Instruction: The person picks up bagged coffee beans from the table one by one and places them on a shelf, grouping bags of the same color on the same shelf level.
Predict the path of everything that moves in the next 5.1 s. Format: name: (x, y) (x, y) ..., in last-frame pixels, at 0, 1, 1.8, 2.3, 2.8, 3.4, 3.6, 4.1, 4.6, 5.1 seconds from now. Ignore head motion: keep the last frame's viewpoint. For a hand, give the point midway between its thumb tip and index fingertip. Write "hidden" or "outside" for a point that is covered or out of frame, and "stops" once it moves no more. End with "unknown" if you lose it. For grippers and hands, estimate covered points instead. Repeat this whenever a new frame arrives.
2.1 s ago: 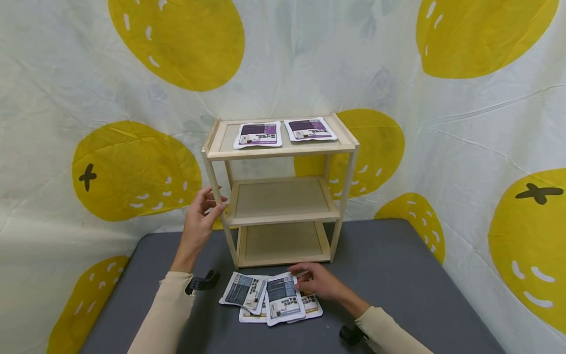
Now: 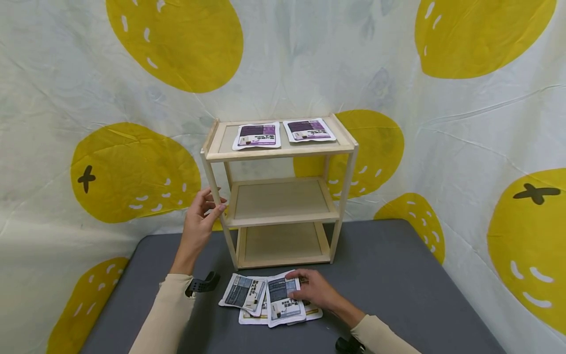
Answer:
blue and white coffee bag stack: (285, 299) (288, 291) (288, 266) (288, 241) (293, 217) (292, 197) (293, 193) (299, 189) (302, 197) (299, 197)
right hand: (292, 289) (298, 279) (302, 253) (304, 230) (310, 207) (309, 186) (310, 179) (317, 177) (315, 176) (314, 172)

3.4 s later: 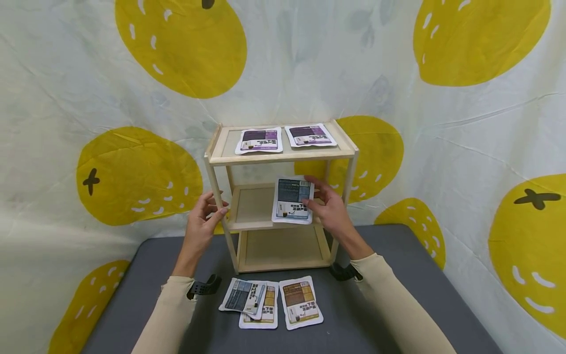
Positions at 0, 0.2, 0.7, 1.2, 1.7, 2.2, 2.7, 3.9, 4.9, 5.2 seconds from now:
right hand: (310, 189) (311, 183) (318, 181) (316, 180) (315, 176) (303, 186) (297, 204) (286, 243) (274, 264) (270, 271)

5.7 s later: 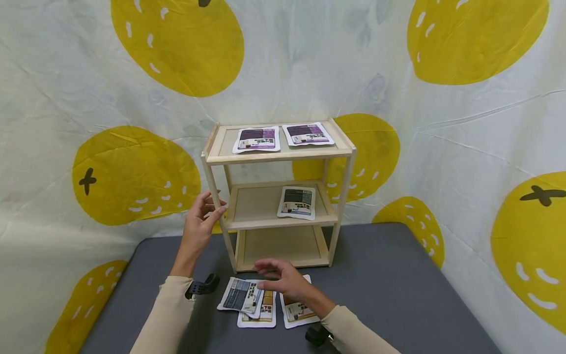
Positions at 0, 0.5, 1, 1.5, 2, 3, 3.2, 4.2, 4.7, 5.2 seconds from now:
blue and white coffee bag stack: (241, 296) (241, 296) (241, 296) (239, 300) (238, 305) (246, 302) (249, 298) (257, 287) (261, 278) (261, 270)
right hand: (261, 276) (255, 282) (252, 283) (248, 290) (246, 295) (254, 296) (256, 290) (267, 274) (275, 266) (276, 258)

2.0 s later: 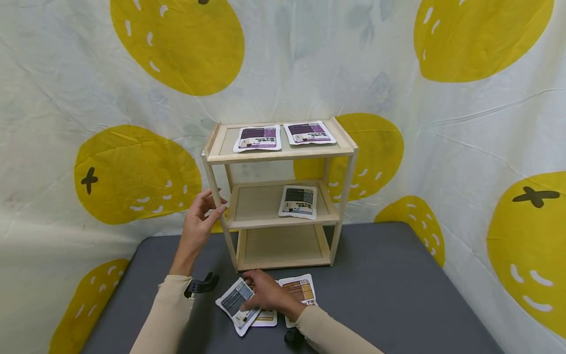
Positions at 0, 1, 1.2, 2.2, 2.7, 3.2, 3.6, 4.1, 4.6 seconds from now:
blue and white coffee bag stack: (240, 304) (247, 301) (250, 297) (258, 286) (262, 277) (262, 269) (263, 260) (268, 243) (268, 227)
right hand: (247, 294) (255, 296) (257, 289) (268, 274) (276, 266) (277, 257) (278, 249) (283, 233) (285, 217)

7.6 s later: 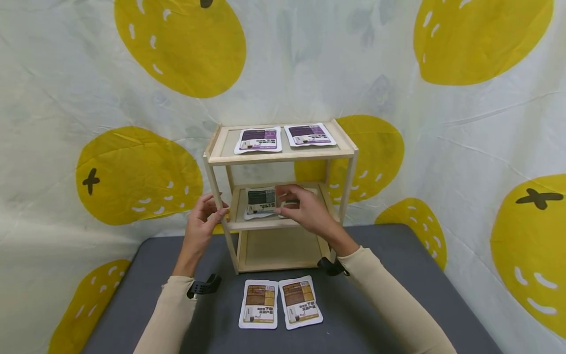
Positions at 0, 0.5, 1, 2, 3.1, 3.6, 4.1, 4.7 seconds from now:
right hand: (280, 201) (279, 224) (279, 245) (293, 265) (307, 290) (307, 295) (306, 299) (304, 298)

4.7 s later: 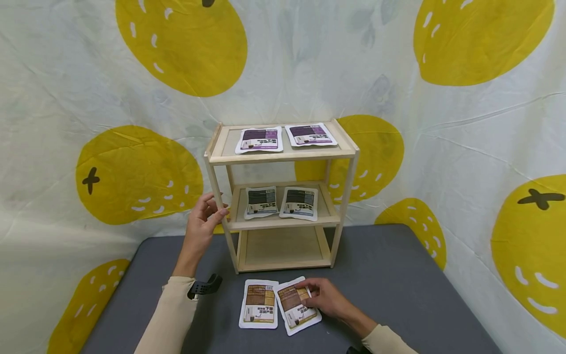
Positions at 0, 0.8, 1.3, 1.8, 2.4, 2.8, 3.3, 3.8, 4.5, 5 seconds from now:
orange and white coffee bag: (296, 305) (293, 298) (292, 288) (293, 275) (294, 259) (292, 252) (293, 244) (299, 243) stops
right hand: (305, 298) (303, 292) (303, 282) (306, 271) (306, 255) (305, 247) (306, 238) (312, 236) (302, 248) (291, 261)

